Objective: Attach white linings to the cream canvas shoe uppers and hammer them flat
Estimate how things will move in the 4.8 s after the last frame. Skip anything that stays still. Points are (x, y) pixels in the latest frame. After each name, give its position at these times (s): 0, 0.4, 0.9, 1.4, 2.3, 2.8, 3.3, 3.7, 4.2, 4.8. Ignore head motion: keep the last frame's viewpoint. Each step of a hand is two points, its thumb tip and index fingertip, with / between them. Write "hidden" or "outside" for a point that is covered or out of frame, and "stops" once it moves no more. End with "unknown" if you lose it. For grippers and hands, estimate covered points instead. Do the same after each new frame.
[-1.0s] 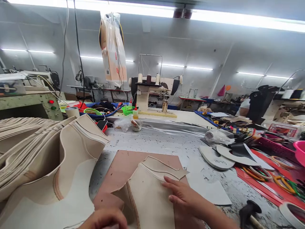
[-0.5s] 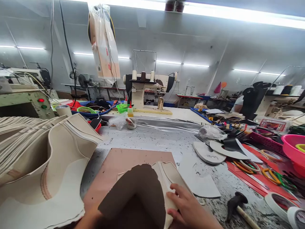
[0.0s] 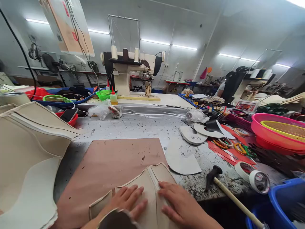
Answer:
cream canvas shoe upper: (145, 204) (152, 204) (157, 194) (158, 190) (157, 196) (157, 197) (156, 198) (155, 200) (151, 200) (149, 202)
black-headed hammer with wooden handle: (231, 196) (221, 187) (172, 154) (166, 150) (164, 154) (168, 156) (165, 158) (166, 154) (162, 162) (158, 162)
left hand: (141, 218)/(150, 206) (147, 180)/(149, 174) (148, 169)/(152, 166) (148, 167)/(153, 168) (147, 168)/(150, 170) (143, 170)/(148, 175) (144, 168)/(147, 171) (140, 175)/(147, 177) (140, 170)/(144, 175) (139, 174)/(145, 179)
right hand: (163, 204)/(159, 191) (223, 190)/(218, 182) (171, 159)/(173, 162) (168, 156)/(167, 158) (169, 162)/(164, 161) (169, 162)/(165, 161) (168, 163)/(164, 165) (167, 161)/(162, 160) (166, 168)/(160, 168) (165, 166)/(158, 166)

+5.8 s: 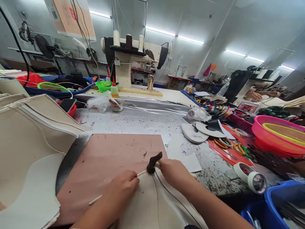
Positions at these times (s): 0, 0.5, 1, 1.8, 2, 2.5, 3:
cream canvas shoe upper: (147, 205) (136, 216) (133, 218) (131, 218) (130, 219) (130, 222) (126, 224)
black-headed hammer with wooden handle: (162, 165) (150, 175) (148, 175) (143, 176) (145, 177) (140, 182) (142, 183)
left hand: (129, 183)/(135, 186) (121, 184)/(125, 187) (119, 187)/(123, 192) (114, 189)/(119, 194) (114, 191)/(119, 195) (108, 204)/(118, 198) (107, 204)/(115, 202)
right hand: (165, 168)/(160, 168) (156, 178)/(149, 176) (150, 177)/(143, 177) (146, 182)/(139, 182) (146, 181)/(138, 181) (141, 184)/(134, 185) (140, 182)/(134, 184)

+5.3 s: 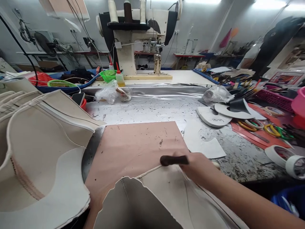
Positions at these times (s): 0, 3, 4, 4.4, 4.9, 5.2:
black-headed hammer with wooden handle: (186, 162) (256, 172) stops
white U-shaped lining: (202, 145) (206, 143) outside (218, 150) (188, 159) (192, 169)
right hand: (184, 161)/(177, 162) (202, 162)/(199, 150) outside (231, 153)/(224, 152) (212, 177)/(197, 159) (197, 180)/(189, 163)

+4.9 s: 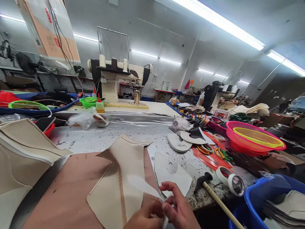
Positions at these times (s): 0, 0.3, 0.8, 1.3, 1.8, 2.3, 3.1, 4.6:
white U-shaped lining: (152, 191) (157, 203) outside outside (133, 221) (153, 201) (150, 210) outside
right hand: (163, 207)/(158, 190) (158, 215)/(152, 196) outside outside outside/(148, 219) (149, 216)/(144, 214) outside outside

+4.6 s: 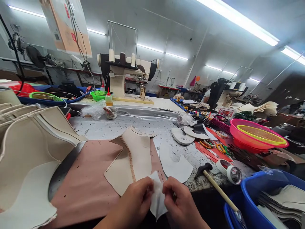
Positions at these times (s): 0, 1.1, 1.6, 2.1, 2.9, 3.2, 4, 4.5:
white U-shaped lining: (157, 197) (165, 206) (155, 184) (164, 178) (171, 184) (166, 184) (174, 197) (167, 194)
left hand: (148, 195)/(153, 198) (147, 215)/(169, 192) (140, 189)/(156, 167) unknown
right hand: (167, 194)/(164, 197) (200, 197)/(186, 187) unknown

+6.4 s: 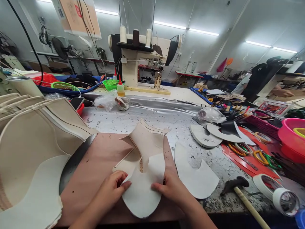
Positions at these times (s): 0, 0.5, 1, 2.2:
left hand: (132, 181)/(125, 187) (130, 184)/(130, 185) (129, 185)/(128, 187) outside/(158, 191)

